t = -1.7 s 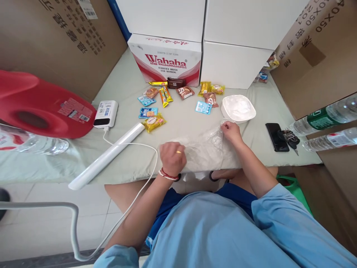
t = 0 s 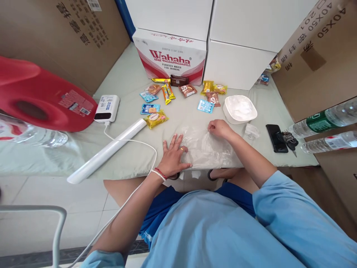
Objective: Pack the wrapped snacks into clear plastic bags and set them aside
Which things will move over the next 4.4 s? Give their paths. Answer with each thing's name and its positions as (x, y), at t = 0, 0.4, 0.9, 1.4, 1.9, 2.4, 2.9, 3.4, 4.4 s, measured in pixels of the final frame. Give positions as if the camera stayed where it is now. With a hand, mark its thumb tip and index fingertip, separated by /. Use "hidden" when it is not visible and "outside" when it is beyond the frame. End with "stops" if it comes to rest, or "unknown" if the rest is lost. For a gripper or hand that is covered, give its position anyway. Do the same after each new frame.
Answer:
clear plastic sheet: (205, 147) (199, 145) (203, 136) (198, 135) (200, 140) (201, 140) (203, 142) (204, 139) (202, 143)
clear plastic sheet: (251, 132) (251, 132) (251, 132) (251, 132) (251, 132) (251, 132) (251, 132) (251, 132) (244, 106)
left hand: (190, 164)/(187, 153) (186, 156)/(183, 140) (184, 150)/(178, 137) (189, 160)/(179, 137) (180, 143)/(176, 131) (193, 136)/(189, 135) (198, 145)/(193, 133) (192, 141)/(188, 130) (189, 145)/(185, 131)
right hand: (210, 129)/(208, 129) (196, 139)/(195, 129) (202, 155)/(199, 154) (198, 156)/(196, 148) (198, 165)/(194, 161) (194, 176)/(188, 171) (222, 133)/(223, 130) (214, 128)/(211, 121) (254, 108)/(252, 106)

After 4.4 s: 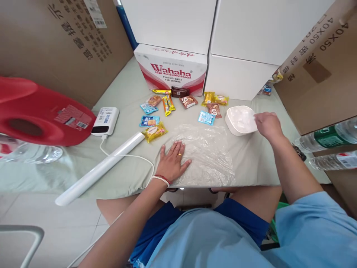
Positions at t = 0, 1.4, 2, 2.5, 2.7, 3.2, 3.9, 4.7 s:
light blue snack packet: (206, 118) (163, 114) (173, 118) (171, 115) (178, 112) (197, 144) (199, 147) (199, 148)
dark blue biscuit packet: (150, 121) (165, 100) (173, 124) (173, 118) (181, 115) (198, 147) (199, 150) (201, 152)
right hand: (259, 121)/(257, 119) (165, 107)/(162, 105) (168, 119)/(177, 111) (173, 123)/(175, 113) (176, 114)/(176, 109) (202, 151)/(191, 139) (200, 154)/(194, 142) (154, 109)/(151, 111)

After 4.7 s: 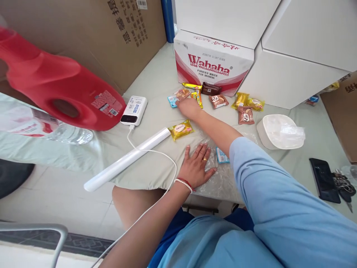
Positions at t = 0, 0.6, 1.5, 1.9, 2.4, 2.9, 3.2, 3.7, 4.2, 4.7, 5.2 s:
clear plastic sheet: (220, 173) (220, 173) (220, 173) (220, 173) (220, 173) (220, 173) (224, 165) (226, 152) (224, 147) (221, 142) (221, 148)
light blue snack packet: (173, 100) (236, 148) (223, 157) (226, 154) (226, 152) (233, 157) stops
left hand: (216, 168)/(211, 149) (215, 168)/(211, 149) (215, 167)/(211, 149) (214, 167)/(211, 149) (215, 167)/(211, 149) (208, 181)/(208, 156) (197, 187)/(194, 185) (207, 188)/(210, 175) (200, 139)/(198, 140) (225, 154)/(229, 150) (225, 155)/(226, 153)
right hand: (182, 104)/(178, 105) (247, 142)/(245, 143) (227, 167)/(220, 155) (226, 162)/(224, 148) (223, 161)/(223, 145) (249, 206)/(244, 177) (259, 195)/(253, 194) (263, 158)/(260, 159) (260, 147)/(256, 148) (229, 131)/(227, 126) (235, 151)/(229, 150)

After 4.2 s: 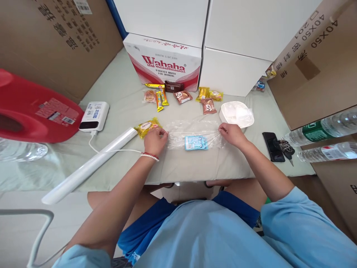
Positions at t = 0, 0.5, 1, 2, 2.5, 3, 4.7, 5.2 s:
clear plastic sheet: (194, 137) (190, 134) (190, 138) (203, 141) (199, 141) (189, 141) (256, 100) (256, 92)
light blue snack packet: (196, 143) (199, 141) (199, 142) (202, 145) (198, 142) (191, 141) (256, 100) (256, 92)
left hand: (167, 133)/(165, 135) (190, 142)/(195, 138) (193, 144)/(195, 142) (197, 142)/(199, 142) (200, 148)/(201, 142) (188, 145)/(185, 142) (175, 162)/(178, 159) unknown
right hand: (221, 131)/(219, 132) (196, 123)/(194, 118) (199, 138)/(196, 139) (207, 152)/(198, 153) (211, 138)/(210, 136) (196, 136)/(193, 137) (257, 102)/(260, 100) (258, 90)/(257, 90)

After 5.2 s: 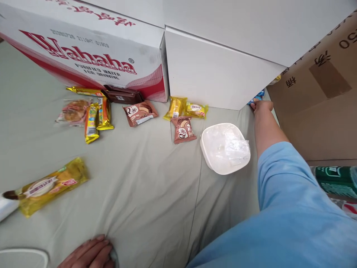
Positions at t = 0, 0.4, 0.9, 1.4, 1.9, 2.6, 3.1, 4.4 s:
clear plastic sheet: (254, 103) (256, 105) (258, 110) stops
clear plastic sheet: (235, 150) (235, 150) (236, 151) (239, 158) outside (125, 253) (131, 243) outside
light blue snack packet: (254, 103) (256, 105) (258, 110) stops

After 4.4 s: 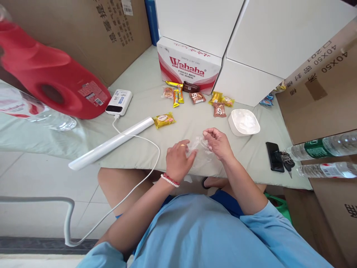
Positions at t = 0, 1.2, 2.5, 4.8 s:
clear plastic sheet: (201, 153) (209, 146) (204, 150) (200, 152)
bunch of yellow snack bars: (177, 94) (177, 94) (177, 94) (169, 82)
left hand: (193, 152)/(188, 144) (191, 136)/(186, 133) (193, 143)/(197, 133) (187, 146)/(188, 134)
right hand: (203, 134)/(205, 133) (231, 138)/(233, 141) (216, 144)/(215, 136) (179, 90)/(180, 85)

